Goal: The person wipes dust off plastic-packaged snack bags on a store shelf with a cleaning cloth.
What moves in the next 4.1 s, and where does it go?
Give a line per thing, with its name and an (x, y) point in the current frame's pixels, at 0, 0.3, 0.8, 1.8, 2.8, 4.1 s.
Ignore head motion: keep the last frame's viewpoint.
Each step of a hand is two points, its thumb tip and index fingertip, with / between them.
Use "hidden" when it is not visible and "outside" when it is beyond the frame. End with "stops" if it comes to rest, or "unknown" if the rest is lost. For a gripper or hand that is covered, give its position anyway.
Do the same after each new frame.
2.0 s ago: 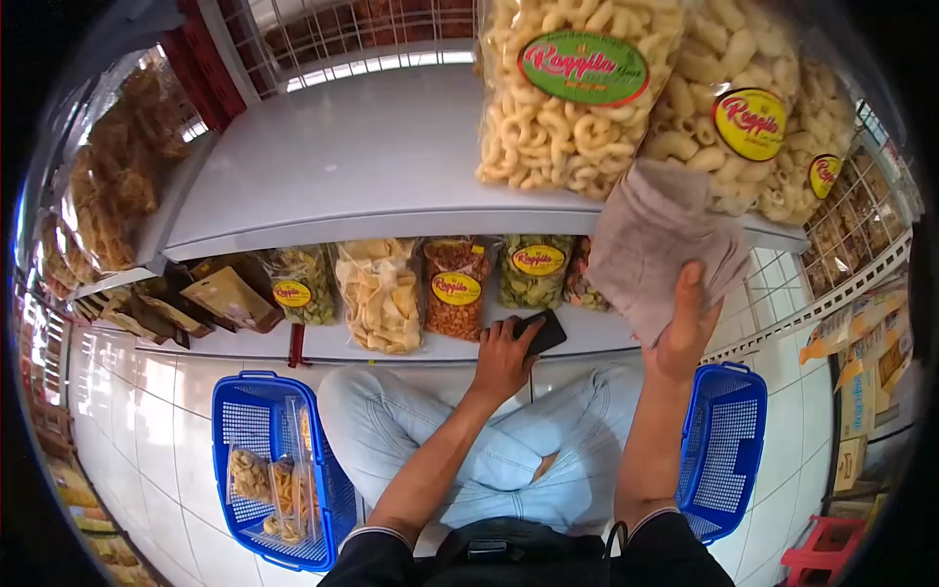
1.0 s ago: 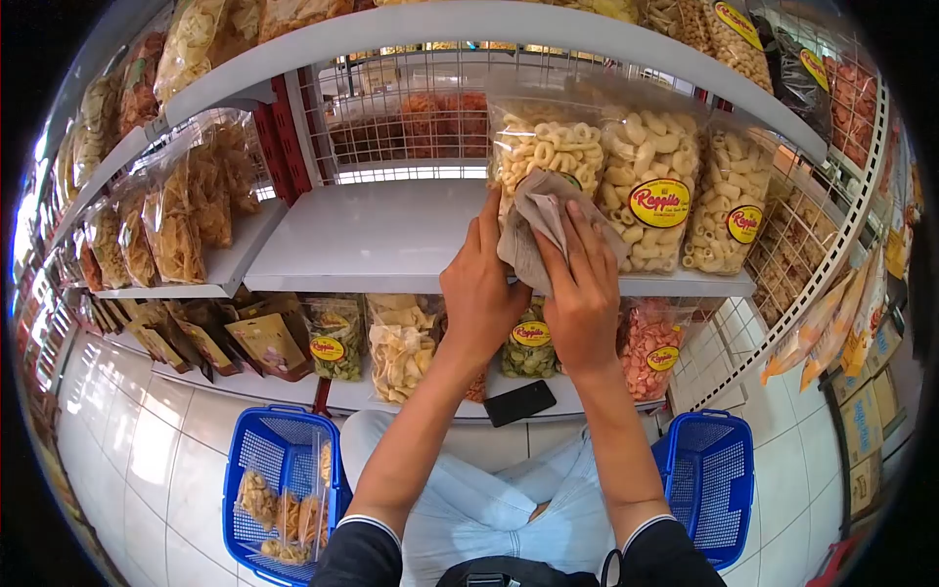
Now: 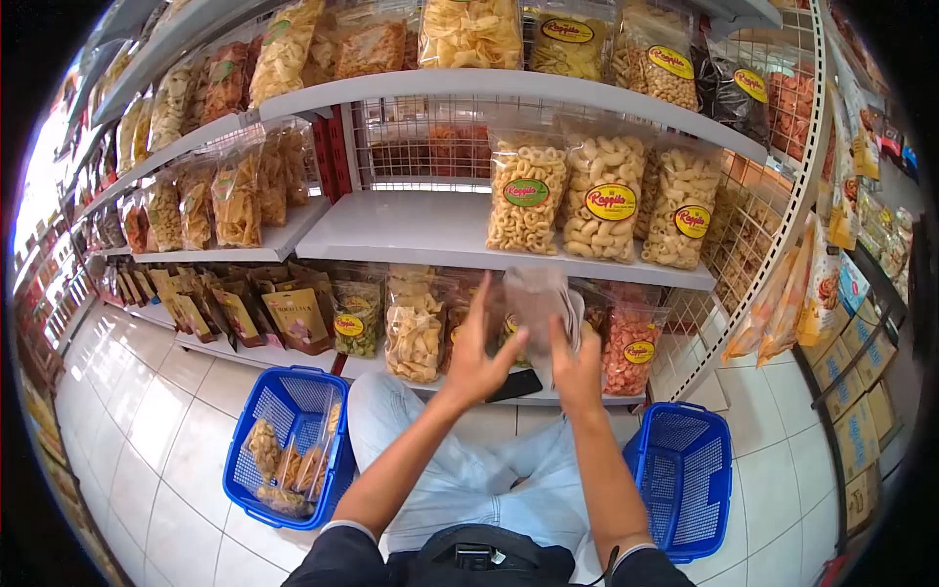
grey-beige cleaning cloth: (540, 308) (505, 435) (491, 394) (468, 368) (501, 418) (559, 349)
small yellow-label bag of macaroni snacks: (333, 418) (333, 418) (333, 418) (317, 399) (442, 406) (487, 367)
left hand: (523, 334)/(490, 279) (486, 443)/(479, 427) (286, 431)/(275, 410) (296, 389)/(293, 389) (425, 328)/(443, 325) (472, 369)/(466, 345)
right hand: (550, 321)/(543, 314) (512, 445)/(505, 425) (497, 391)/(498, 379) (469, 366)/(482, 359) (493, 419)/(483, 411) (565, 345)/(583, 328)

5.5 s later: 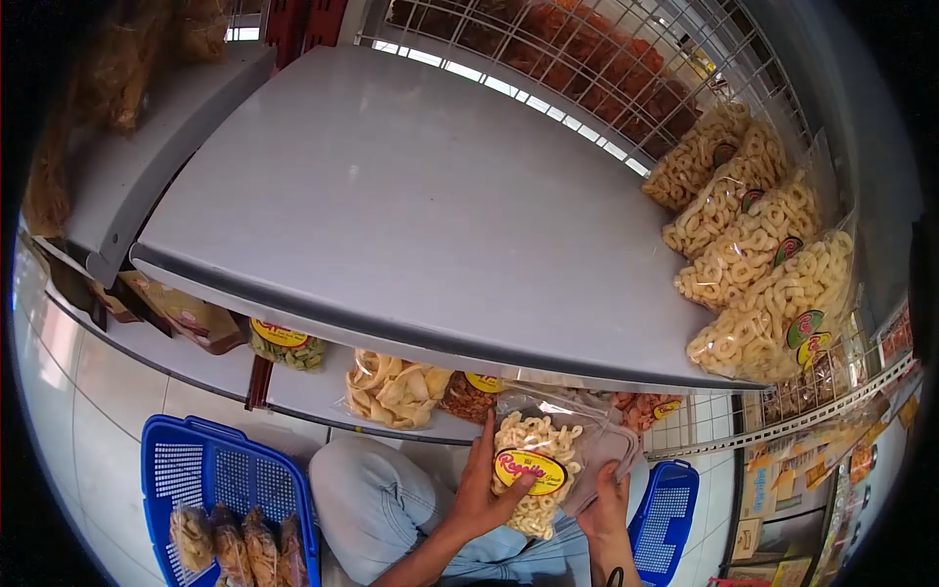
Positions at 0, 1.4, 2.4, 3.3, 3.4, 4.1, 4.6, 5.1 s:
grey-beige cleaning cloth: (605, 455) (609, 447) (566, 495) (617, 460) (615, 459) (533, 539) (600, 490) (620, 497)
small yellow-label bag of macaroni snacks: (534, 462) (551, 489) (553, 473) (559, 477) (553, 476) (561, 458) (568, 470) (586, 467)
left hand: (529, 472)/(484, 414) (536, 456)/(560, 435) (515, 461)/(567, 434) (534, 457)/(557, 427) (524, 456)/(551, 427) (517, 447)/(577, 426) (570, 463)/(536, 411) (575, 469)/(540, 415)
right hand: (610, 464)/(602, 442) (591, 490)/(607, 450) (567, 526)/(560, 507) (603, 500)/(621, 460) (600, 499)/(616, 457) (539, 566)/(531, 562) (587, 525)/(585, 487) (599, 510)/(597, 482)

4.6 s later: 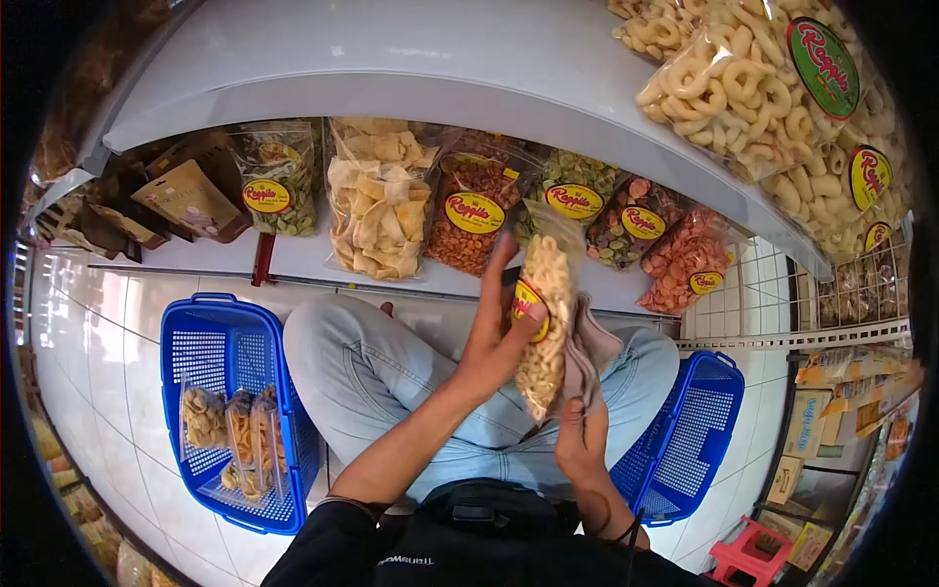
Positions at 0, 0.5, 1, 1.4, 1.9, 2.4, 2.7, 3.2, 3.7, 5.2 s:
grey-beige cleaning cloth: (587, 352) (627, 375) (647, 359) (540, 315) (609, 270) (525, 348) (582, 373) (566, 405) (576, 375) (587, 410)
small yellow-label bag of macaroni snacks: (541, 316) (578, 323) (567, 333) (557, 322) (561, 334) (534, 296) (546, 311) (544, 311) (549, 326) (526, 313)
left hand: (543, 306)/(505, 239) (552, 317)/(520, 250) (573, 362)/(552, 268) (561, 363)/(550, 284) (561, 344)/(545, 265) (477, 285)/(530, 277) (505, 277)/(557, 282) (519, 299)/(541, 277) (514, 303)/(563, 302) (499, 283)/(525, 262)
right hand: (561, 398)/(571, 347) (595, 387)/(602, 352) (615, 393)/(627, 353) (561, 359)/(520, 305) (616, 322)/(601, 262) (550, 392)/(502, 347) (594, 415)/(578, 372) (577, 440)/(555, 402) (592, 419)/(574, 377) (599, 429)/(581, 413)

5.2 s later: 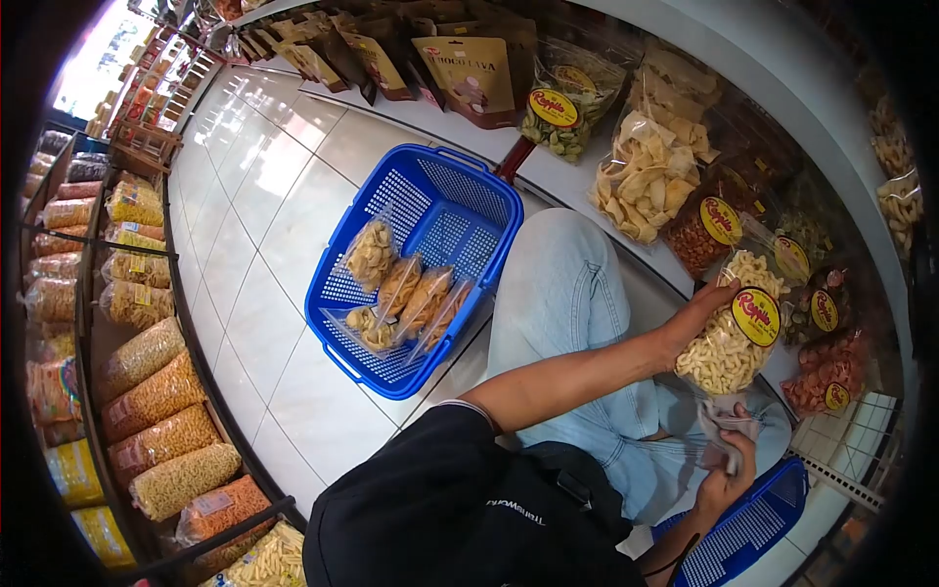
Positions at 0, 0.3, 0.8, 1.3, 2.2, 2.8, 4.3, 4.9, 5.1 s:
grey-beige cleaning cloth: (726, 433) (788, 409) (748, 340) (727, 438) (831, 399) (797, 346) (759, 343) (714, 412) (709, 403)
small yellow-label bag of macaroni snacks: (738, 318) (741, 370) (735, 328) (733, 324) (871, 102) hidden hidden hidden hidden
left hand: (737, 280)/(752, 278) (763, 350)/(768, 311) (727, 284)/(746, 308) (721, 267)/(759, 296) unknown
right hand: (721, 457)/(723, 432) (780, 413)/(794, 401) (738, 385)/(738, 331) (723, 462)/(738, 441) (821, 421)/(846, 360) (797, 360)/(804, 334) (804, 346)/(785, 306) (751, 421)/(735, 387) (743, 414)/(728, 378)

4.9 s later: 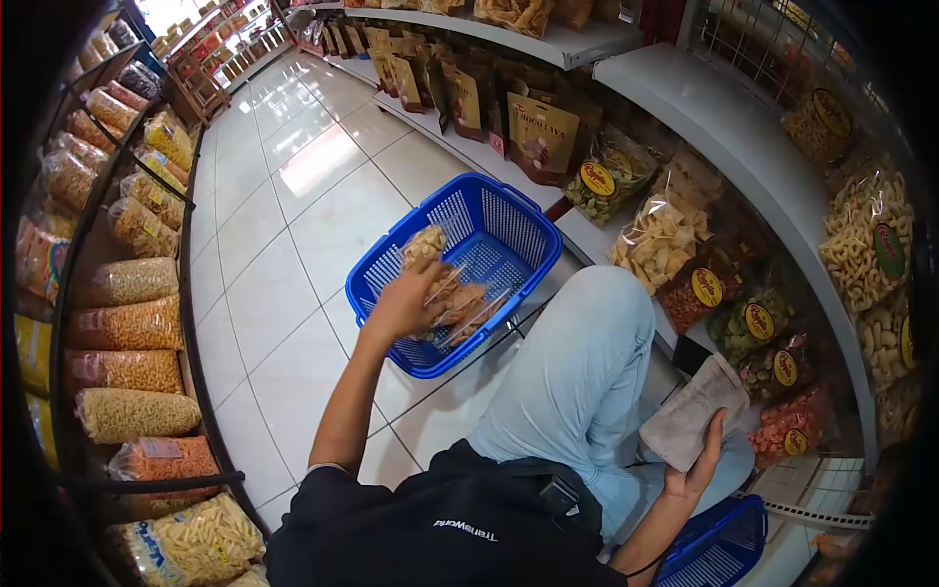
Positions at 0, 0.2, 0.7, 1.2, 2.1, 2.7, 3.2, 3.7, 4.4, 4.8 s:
grey-beige cleaning cloth: (694, 412) (689, 407) (670, 376) (675, 381) (681, 392) (696, 368) (681, 405) (710, 417) (768, 395) (699, 379)
clear bag of orange chips: (442, 286) (442, 286) (443, 281) (444, 279) (432, 276) (569, 241) (656, 342) (692, 341) (697, 348) (703, 349)
left hand: (442, 303)/(449, 268) (436, 305)/(439, 270) (441, 294)/(435, 276) (438, 291)/(432, 282) (411, 273)/(406, 268) (515, 191)/(513, 188) (710, 259)/(718, 210) (691, 319)/(704, 326) (697, 351)/(697, 305) (689, 321)/(697, 312)
right hand: (725, 414)/(710, 397) (718, 409)/(704, 393) (695, 367)/(684, 365) (701, 375)/(689, 373) (706, 391)/(696, 384) (712, 372)/(710, 358) (688, 396)/(666, 371) (725, 413)/(717, 399) (769, 411)/(774, 401) (672, 419)/(686, 383)

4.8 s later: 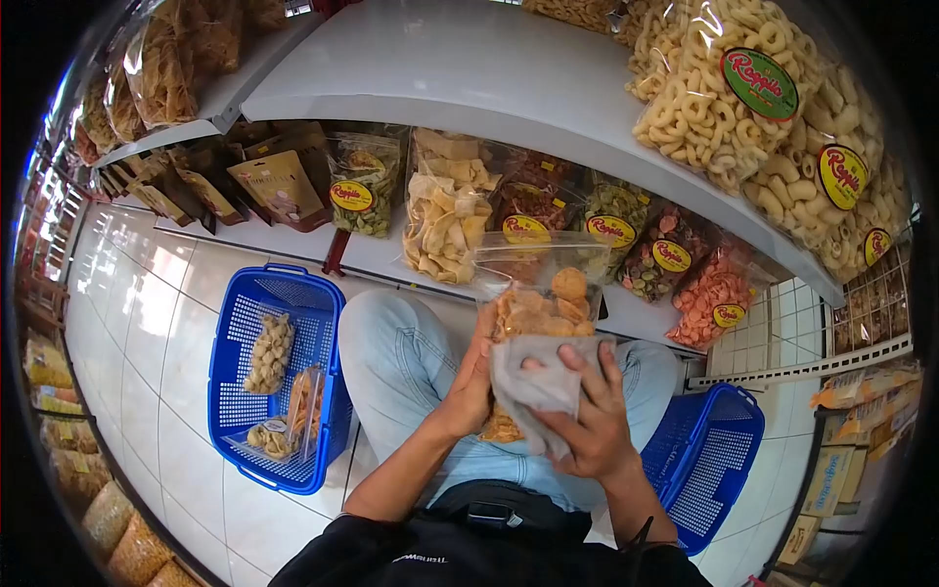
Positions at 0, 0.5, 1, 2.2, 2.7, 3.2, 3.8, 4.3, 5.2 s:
grey-beige cleaning cloth: (543, 382) (549, 325) (635, 359) (523, 399) (638, 345) (618, 417) (554, 418) (615, 318) (521, 410)
clear bag of orange chips: (537, 332) (532, 349) (524, 342) (515, 324) (528, 355) (529, 332) (538, 351) (541, 373) (527, 325)
left hand: (483, 337)/(505, 298) (486, 320)/(514, 300) (466, 310)/(519, 302) (452, 314)/(507, 314) (477, 337)/(521, 320) (487, 328)/(513, 308) (481, 337)/(536, 333) (495, 393)/(528, 349) (458, 339)/(514, 321)
right hand: (534, 442)/(525, 400) (558, 376)/(532, 324) (606, 394)/(589, 359) (528, 469)/(504, 437) (648, 382)/(611, 366) (650, 421)/(603, 401) (548, 471)/(538, 445) (606, 363)/(604, 320) (538, 466)/(524, 444)

